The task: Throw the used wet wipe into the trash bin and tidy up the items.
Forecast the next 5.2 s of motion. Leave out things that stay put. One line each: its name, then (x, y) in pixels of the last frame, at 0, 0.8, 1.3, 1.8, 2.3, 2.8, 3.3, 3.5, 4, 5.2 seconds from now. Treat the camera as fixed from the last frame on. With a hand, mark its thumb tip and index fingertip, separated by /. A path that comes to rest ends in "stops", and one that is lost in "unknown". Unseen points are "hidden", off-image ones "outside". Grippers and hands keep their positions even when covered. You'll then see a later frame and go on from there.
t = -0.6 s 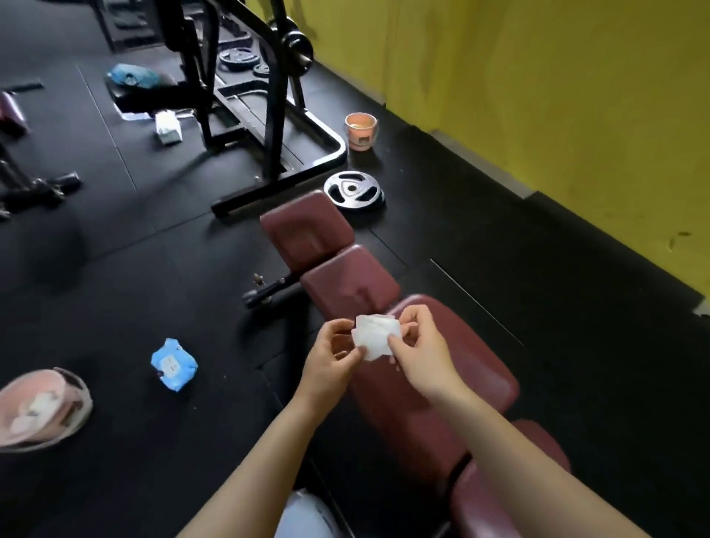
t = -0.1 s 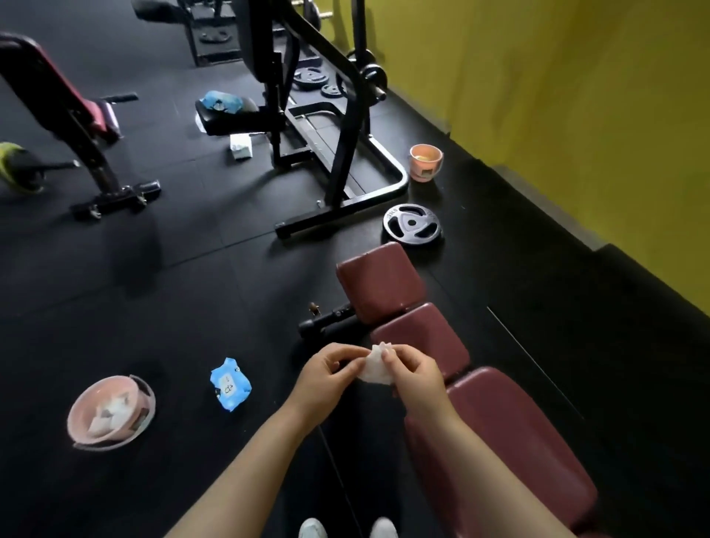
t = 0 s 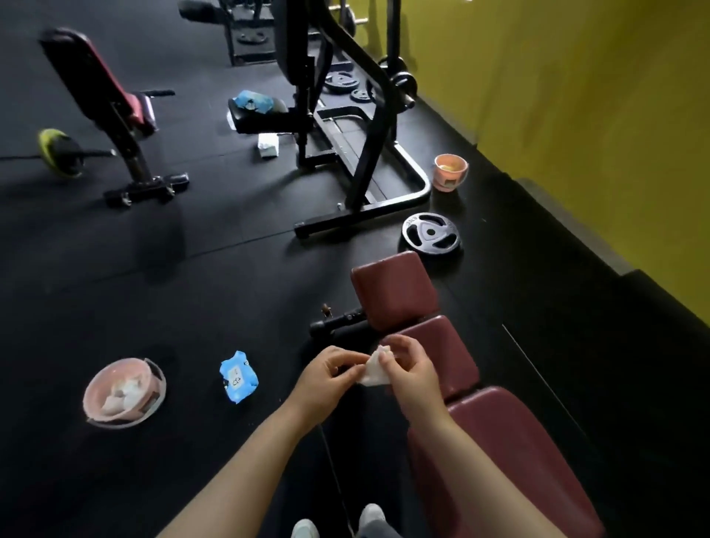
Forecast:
used white wet wipe: (376, 368) (294, 365) (233, 357) (154, 369) (93, 409) (93, 409) (93, 409) (93, 409) (91, 405) hidden
pink bucket trash bin with white handle: (122, 392) (122, 392) (122, 392) (122, 392) (122, 392) (122, 392) (122, 392) (122, 392) (122, 392) (100, 392)
blue wet wipe pack: (238, 376) (238, 376) (238, 376) (238, 376) (238, 376) (238, 376) (238, 376) (238, 376) (236, 375) (204, 366)
left hand: (362, 365)/(373, 360) (156, 392)/(157, 377) (21, 400)/(25, 386) outside outside (44, 403)/(50, 395) (108, 410)/(108, 402) (114, 407)/(112, 405) (102, 412)/(86, 410) (111, 404)/(115, 410)
right hand: (381, 352)/(383, 341) (246, 337)/(248, 337) (142, 322)/(143, 321) (46, 320)/(44, 320) (64, 340)/(79, 331) (133, 341)/(141, 334) (203, 370)/(206, 366) (210, 388)/(211, 383) (226, 386)/(223, 371) (193, 371)/(198, 355)

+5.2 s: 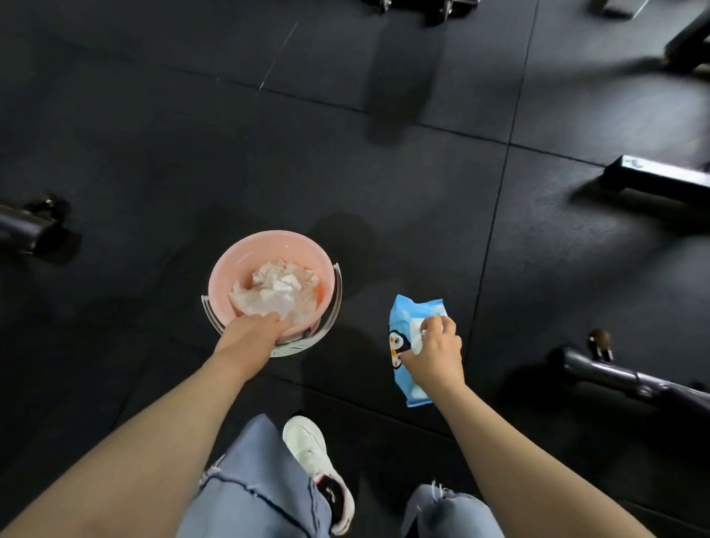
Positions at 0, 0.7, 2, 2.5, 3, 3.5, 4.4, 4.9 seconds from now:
pink bucket trash bin with white handle: (272, 288) (702, 342) hidden hidden hidden hidden hidden hidden

